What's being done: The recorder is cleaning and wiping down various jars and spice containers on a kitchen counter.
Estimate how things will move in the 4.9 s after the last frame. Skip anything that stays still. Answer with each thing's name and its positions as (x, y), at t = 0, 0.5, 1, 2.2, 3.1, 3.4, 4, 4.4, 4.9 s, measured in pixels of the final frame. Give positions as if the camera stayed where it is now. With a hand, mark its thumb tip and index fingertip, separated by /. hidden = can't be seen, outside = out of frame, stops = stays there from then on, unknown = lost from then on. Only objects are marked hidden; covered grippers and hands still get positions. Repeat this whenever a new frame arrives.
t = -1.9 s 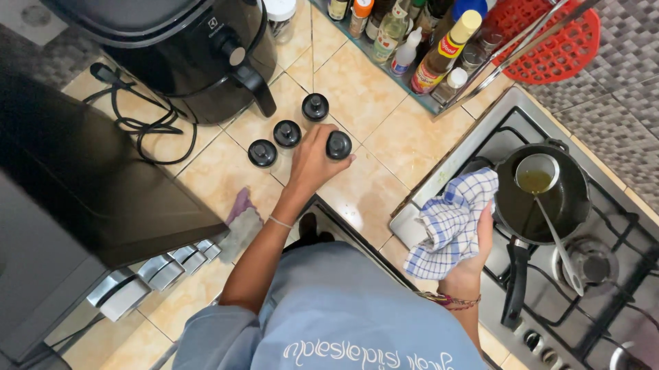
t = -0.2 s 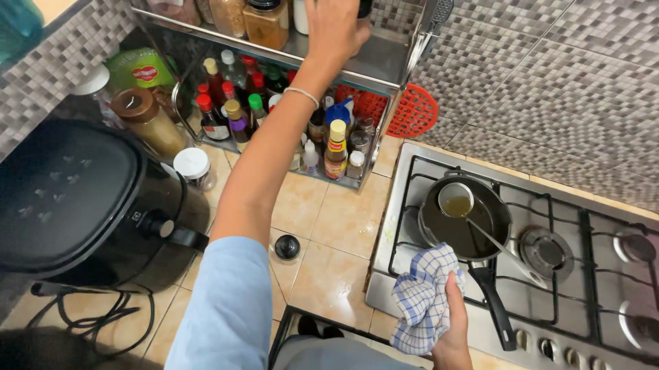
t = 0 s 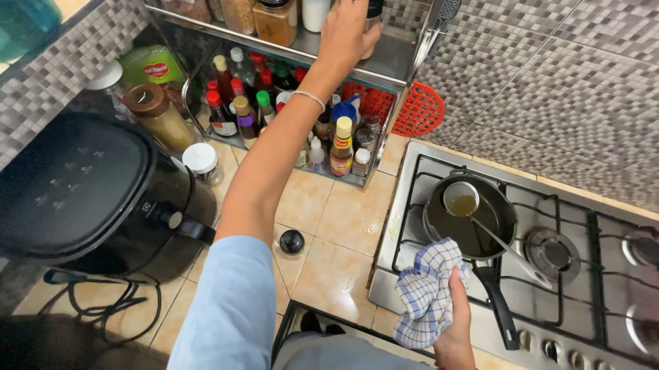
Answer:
blue and white checkered cloth: (427, 293) (405, 274) (380, 341) (382, 363) (376, 368) (376, 344) (346, 330) (353, 325) (355, 337)
black-capped bottle of pinkish spice: (373, 14) (372, 114) (361, 297) (367, 307) (363, 303) (361, 296) (313, 289) (313, 294) (319, 291)
left hand: (379, 25)/outside (383, 123)/(343, 45) (370, 309)/(340, 283) (400, 345)/(353, 329) (393, 322)/(351, 291) (388, 361)/(335, 278) (296, 293)/(290, 248) (294, 308)/(271, 244) (302, 319)/(299, 259)
right hand: (457, 272)/(434, 256) (421, 251)/(404, 237) (408, 307)/(357, 270) (405, 334)/(361, 275) (401, 328)/(353, 284) (394, 328)/(352, 263) (337, 349)/(339, 335) (332, 347)/(351, 327) (339, 345)/(349, 344)

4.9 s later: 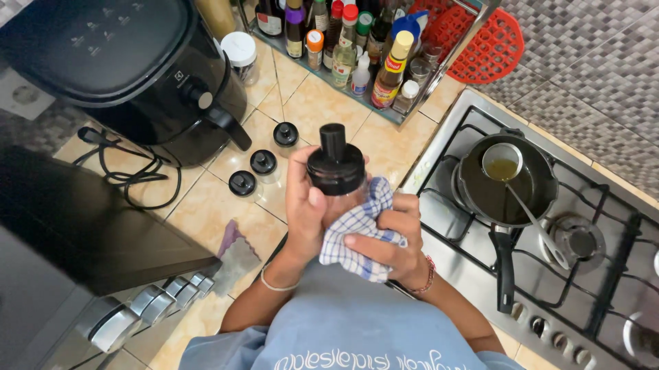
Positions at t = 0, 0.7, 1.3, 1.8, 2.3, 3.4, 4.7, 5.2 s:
blue and white checkered cloth: (360, 234) (389, 247) (418, 221) (389, 211) (349, 186) (437, 248) (427, 239) (425, 240)
black-capped bottle of pinkish spice: (338, 180) (364, 192) (368, 205) (347, 196) (344, 228) (381, 134) (374, 144) (374, 144)
left hand: (317, 195)/(323, 150) (344, 232)/(354, 168) (351, 244)/(363, 173) (353, 217)/(352, 173) (373, 255)/(324, 185) (389, 150)/(376, 123) unknown
right hand: (342, 241)/(354, 236) (364, 248)/(384, 239) (391, 232)/(410, 210) (362, 223)/(382, 201) (372, 228)/(355, 188) (474, 230)/(449, 217) (457, 222)/(434, 211) (460, 221)/(435, 210)

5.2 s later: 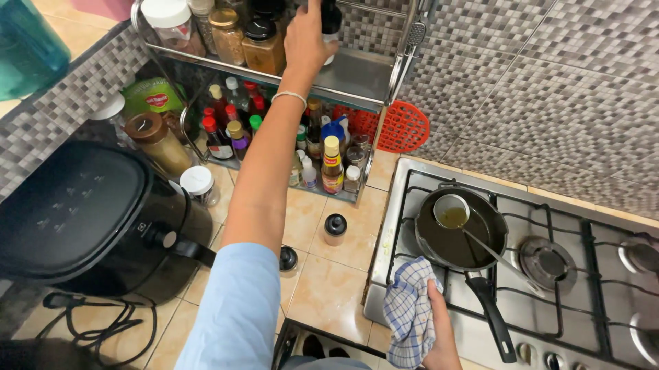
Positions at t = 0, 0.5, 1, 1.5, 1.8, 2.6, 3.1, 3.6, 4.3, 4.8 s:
blue and white checkered cloth: (410, 311) (393, 313) (362, 310) (323, 317) (315, 344) (326, 322) (324, 320) (312, 327) (334, 337) (364, 308)
black-capped bottle of white powder: (329, 29) (317, 73) (320, 285) (304, 280) (291, 289) (303, 299) (287, 307) (266, 295) (207, 338) (266, 296)
left hand: (335, 41)/outside (330, 83)/(280, 43) (330, 296)/(312, 239) (281, 290)/(282, 249) (261, 301)/(259, 248) (271, 312)/(292, 265) (271, 330)/(286, 271) (256, 335)/(267, 272) (245, 335)/(194, 321) (284, 296)/(256, 285)
right hand: (434, 284)/(410, 277) (413, 282)/(390, 277) (363, 323)/(371, 282) (313, 340)/(310, 317) (311, 355)/(302, 343) (310, 336)/(310, 322) (315, 339)/(307, 318) (312, 338)/(305, 313) (333, 300)/(311, 298) (377, 272)/(355, 267)

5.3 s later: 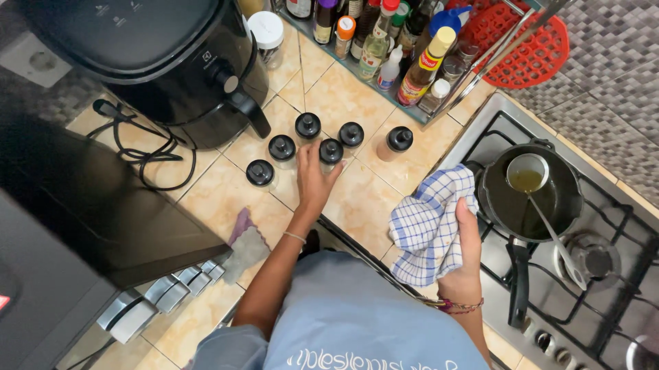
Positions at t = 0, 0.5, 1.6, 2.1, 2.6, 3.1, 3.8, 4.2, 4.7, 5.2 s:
blue and white checkered cloth: (430, 226) (434, 220) (453, 221) (478, 200) (413, 239) (370, 262) (290, 241) (306, 248) (326, 271) (366, 270)
square jar of brown spice with black lid: hidden hidden outside (425, 38) (380, 207) (313, 245) (212, 226) (232, 240) (261, 266) (315, 263)
left hand: (343, 163)/(320, 139) (345, 167)/(327, 150) outside outside (347, 192)/(367, 161) (273, 241)/(309, 197) (211, 269)/(210, 184) (203, 266)/(233, 191) (221, 274)/(286, 208) (296, 270)/(316, 215)
right hand: (463, 201)/(438, 187) (466, 196)/(441, 183) (492, 202)/(467, 186) (489, 193)/(500, 167) (396, 243)/(414, 222) (357, 270)/(375, 244) (277, 249)/(286, 225) (284, 257)/(297, 235) (316, 271)/(334, 253) (349, 272)/(365, 254)

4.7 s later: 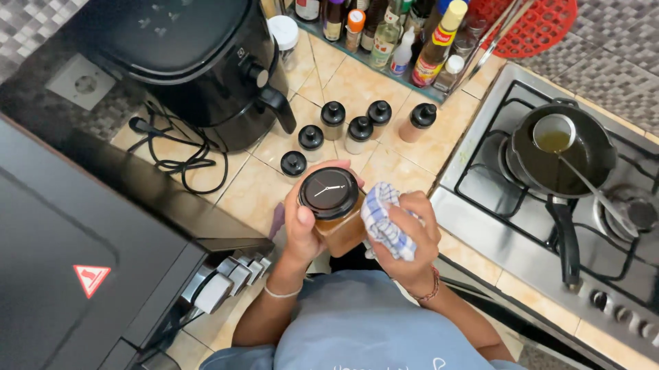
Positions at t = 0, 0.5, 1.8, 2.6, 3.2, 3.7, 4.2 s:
blue and white checkered cloth: (387, 220) (424, 215) (414, 204) (373, 258) (446, 241) (431, 221) (457, 227)
square jar of brown spice with black lid: (335, 211) (379, 208) (368, 189) (342, 222) (406, 174) (404, 179) (404, 179)
left hand: (306, 213)/(343, 165) (366, 212)/(369, 172) (373, 215)/(362, 154) (367, 256)/(329, 198) (416, 189)/(402, 156) (405, 188)/(391, 154) outside
right hand: (377, 222)/(393, 201) (408, 220)/(422, 200) (397, 211)/(411, 189) (382, 232)/(364, 219) (479, 225)/(457, 214) (457, 201)/(439, 192) (487, 211)/(468, 199)

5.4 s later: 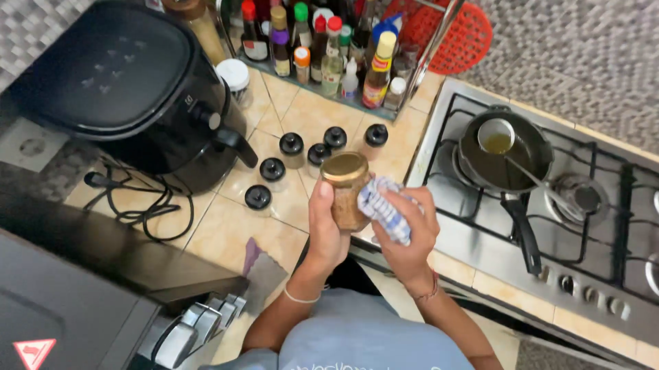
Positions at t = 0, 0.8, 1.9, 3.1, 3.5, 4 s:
blue and white checkered cloth: (385, 208) (376, 250) (356, 254) (352, 258) (375, 262) (363, 279)
glass spice jar with gold lid: (347, 190) (338, 235) (323, 246) (319, 245) (331, 266) (326, 293)
left hand: (322, 183)/(352, 167) (327, 243)/(339, 211) (301, 256)/(331, 218) (290, 241)/(325, 219) (307, 258)/(339, 235) (347, 320)/(344, 273)
right hand: (373, 219)/(386, 194) (344, 260)/(373, 246) (332, 260)/(355, 247) (322, 269)/(346, 256) (353, 269)/(371, 254) (343, 298)/(353, 275)

